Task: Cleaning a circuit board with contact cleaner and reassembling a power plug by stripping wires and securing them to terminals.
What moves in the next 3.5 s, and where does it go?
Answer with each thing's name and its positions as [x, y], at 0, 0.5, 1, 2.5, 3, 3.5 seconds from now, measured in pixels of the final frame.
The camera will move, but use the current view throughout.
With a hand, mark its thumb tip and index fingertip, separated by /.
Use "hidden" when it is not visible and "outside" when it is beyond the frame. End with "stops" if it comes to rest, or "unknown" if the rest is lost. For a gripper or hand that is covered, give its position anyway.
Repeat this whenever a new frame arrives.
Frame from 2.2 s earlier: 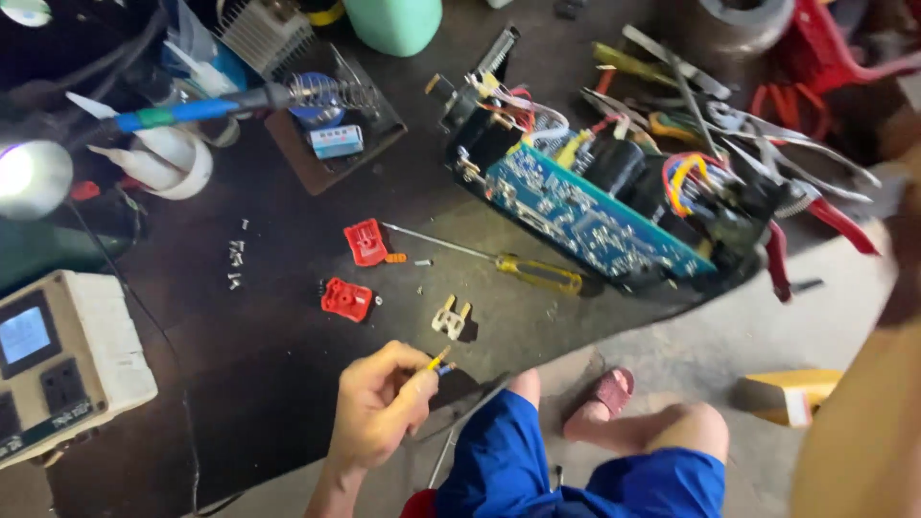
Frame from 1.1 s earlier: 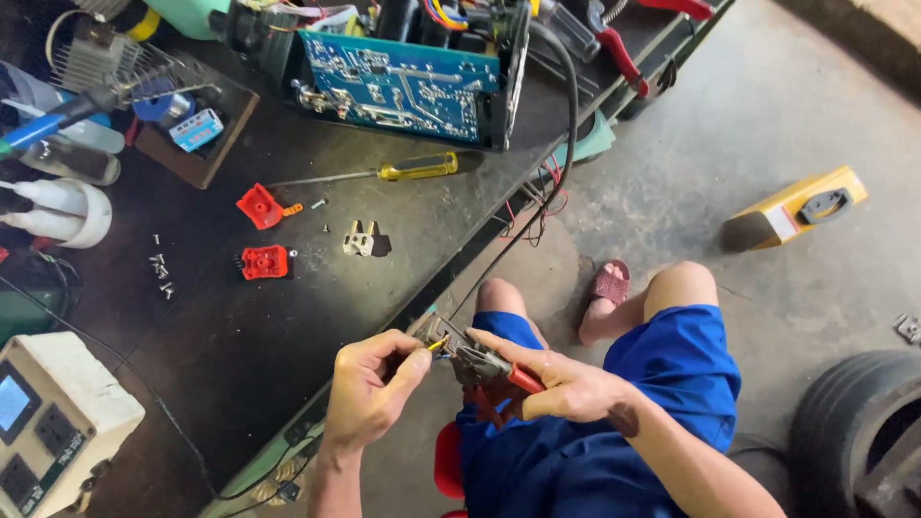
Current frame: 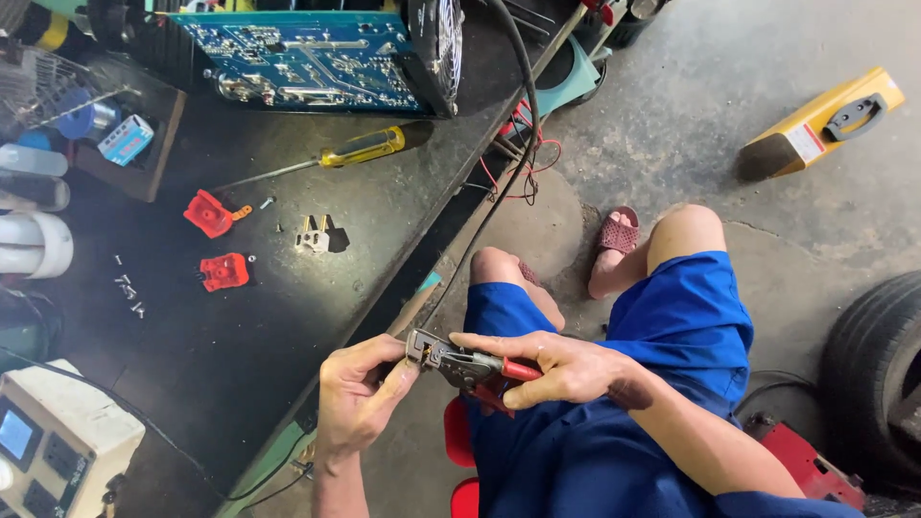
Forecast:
black power cord: [507, 190] [507, 194] [512, 197] [530, 180] [514, 180] [497, 181]
red-handled wire stripper: [475, 368] [476, 369] [471, 361] [529, 297] outside hidden
left hand: [414, 363]/[422, 363] [418, 361]/[421, 372] [417, 358]/[425, 364] [418, 333]/[422, 347] unknown
right hand: [506, 404]/[454, 337] [502, 401]/[453, 337] [500, 395]/[449, 338] [530, 337]/[515, 313] outside outside

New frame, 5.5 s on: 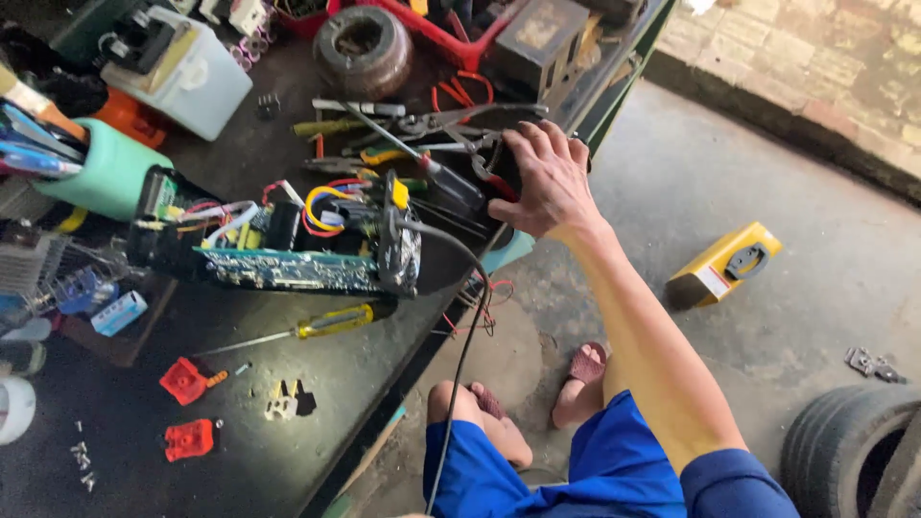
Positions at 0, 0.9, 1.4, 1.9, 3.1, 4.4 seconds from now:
black power cord: hidden [463, 320] [473, 316] [510, 312] [526, 329] [494, 315]
red-handled pliers: [492, 170] [498, 148] [538, 388] [537, 476] [591, 412] hidden
right hand: [492, 207]/[509, 130] [503, 172]/[507, 116] [544, 391]/[539, 348] [546, 491]/[529, 443] [586, 429]/[585, 380] [494, 476]/[491, 461]

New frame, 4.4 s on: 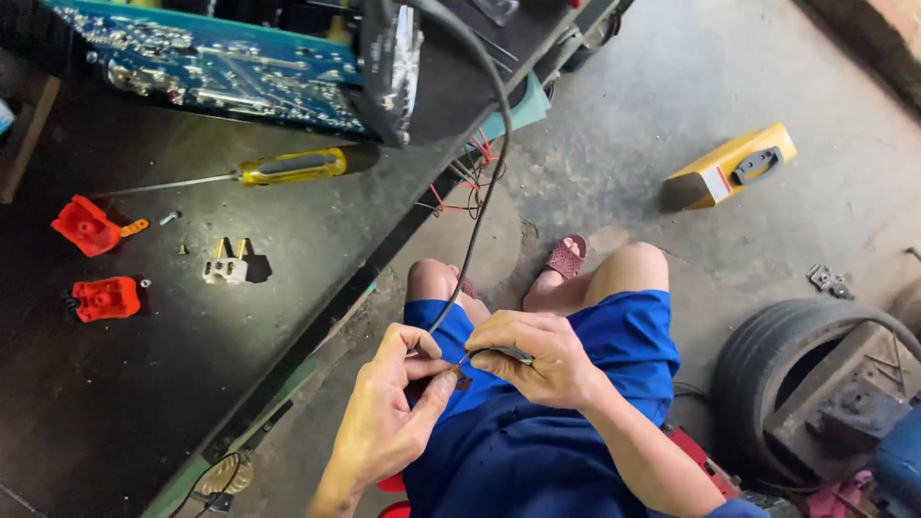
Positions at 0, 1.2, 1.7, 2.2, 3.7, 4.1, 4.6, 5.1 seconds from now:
black power cord: [492, 180] [477, 223] [484, 230] [486, 234] [452, 246] [465, 242] stops
left hand: [451, 376]/[433, 365] [450, 415]/[457, 421] [434, 416]/[432, 442] [440, 422]/[439, 440] [412, 419]/[411, 407] [422, 421]/[431, 398] [424, 420]/[430, 428] [430, 426]/[435, 434]
right hand: [474, 363]/[471, 347] [470, 397]/[482, 408] [457, 419]/[447, 408] [451, 403]/[464, 419] [423, 397]/[429, 394] [438, 389]/[444, 399] [448, 404]/[427, 402] [443, 409]/[437, 415]

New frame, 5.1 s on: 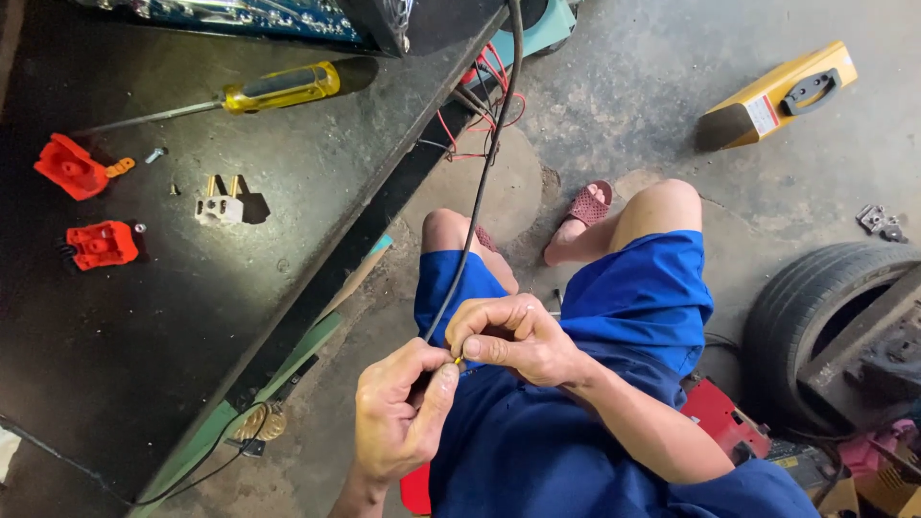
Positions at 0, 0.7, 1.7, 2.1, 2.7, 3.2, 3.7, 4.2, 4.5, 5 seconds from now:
black power cord: [486, 170] [492, 172] [452, 122] [385, 164] [341, 182] [300, 210] [420, 162] [480, 168] [477, 177] [472, 189]
black ribbed strain relief sleeve: [66, 249] [66, 249] [66, 249] [66, 249] [71, 259] [228, 297] [390, 337] [434, 359] [437, 366] [434, 368]
red plug shell half: [102, 245] [102, 245] [102, 245] [102, 245] [121, 246] [71, 250] [116, 239] stops
left hand: [450, 369]/[456, 377] [440, 361]/[440, 381] [400, 374]/[391, 399] [295, 415]/[318, 399] [204, 436]/[204, 392] [217, 438]/[195, 429] [347, 400]/[337, 386] [406, 403]/[397, 389] [405, 408]/[401, 392] [412, 397]/[405, 384]
right hand: [464, 350]/[458, 358] [460, 352]/[448, 349] [398, 375]/[400, 366] [269, 404]/[245, 366] [100, 281]/[35, 252] outside [398, 332]/[370, 331] [458, 358]/[436, 334] [455, 356]/[432, 355] [444, 380]/[423, 361]

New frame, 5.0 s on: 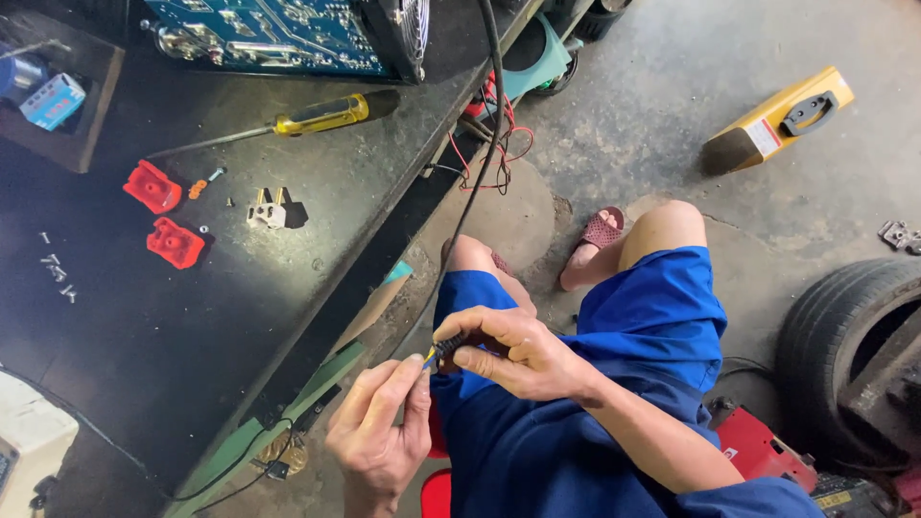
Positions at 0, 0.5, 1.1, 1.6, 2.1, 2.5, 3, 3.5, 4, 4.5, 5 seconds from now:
black power cord: [478, 184] [472, 196] [471, 197] [468, 204] stops
black ribbed strain relief sleeve: [448, 348] [457, 350] [456, 348] [453, 343] [467, 323] [457, 330] [456, 333] [464, 336] [459, 332] [454, 335] [454, 338]
right hand: [457, 356]/[437, 341] [459, 358]/[448, 344] [467, 366]/[461, 301] [463, 367]/[458, 305] [477, 321]/[458, 303] [469, 331]/[458, 318] [467, 325]/[454, 320] [471, 324]/[451, 323] [471, 324]/[454, 320] [467, 323]/[448, 321] [467, 328]/[447, 324]

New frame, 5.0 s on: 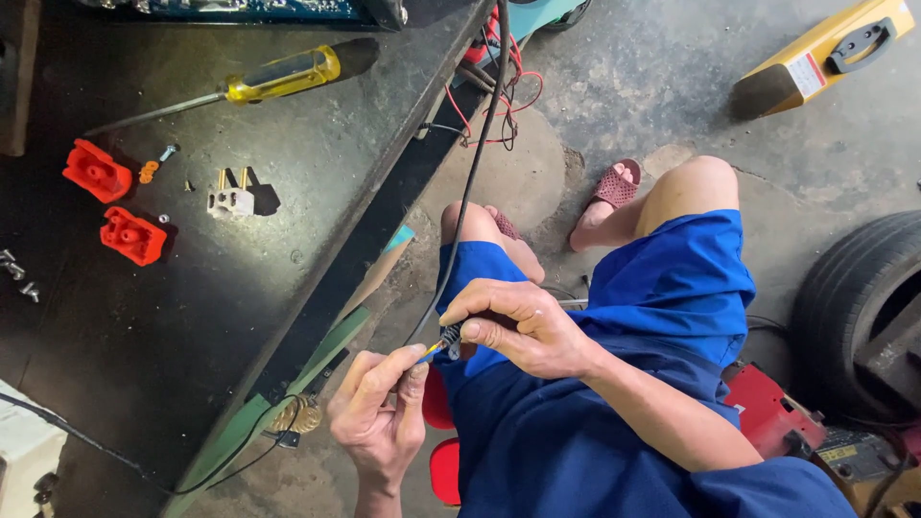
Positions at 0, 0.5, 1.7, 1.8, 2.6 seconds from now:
black power cord: [469, 184] [474, 185] [420, 205] [450, 204] [415, 232]
black ribbed strain relief sleeve: [452, 337] [449, 341] [455, 358] [441, 355] [463, 359]
left hand: [421, 363]/[419, 347] [429, 370]/[420, 334] [418, 381]/[422, 377] [415, 371]/[419, 350] [438, 378]/[438, 365]
right hand: [465, 329]/[444, 322] [459, 336]/[442, 321] [453, 360]/[449, 352] [445, 368]/[435, 347] [454, 362]/[454, 357]

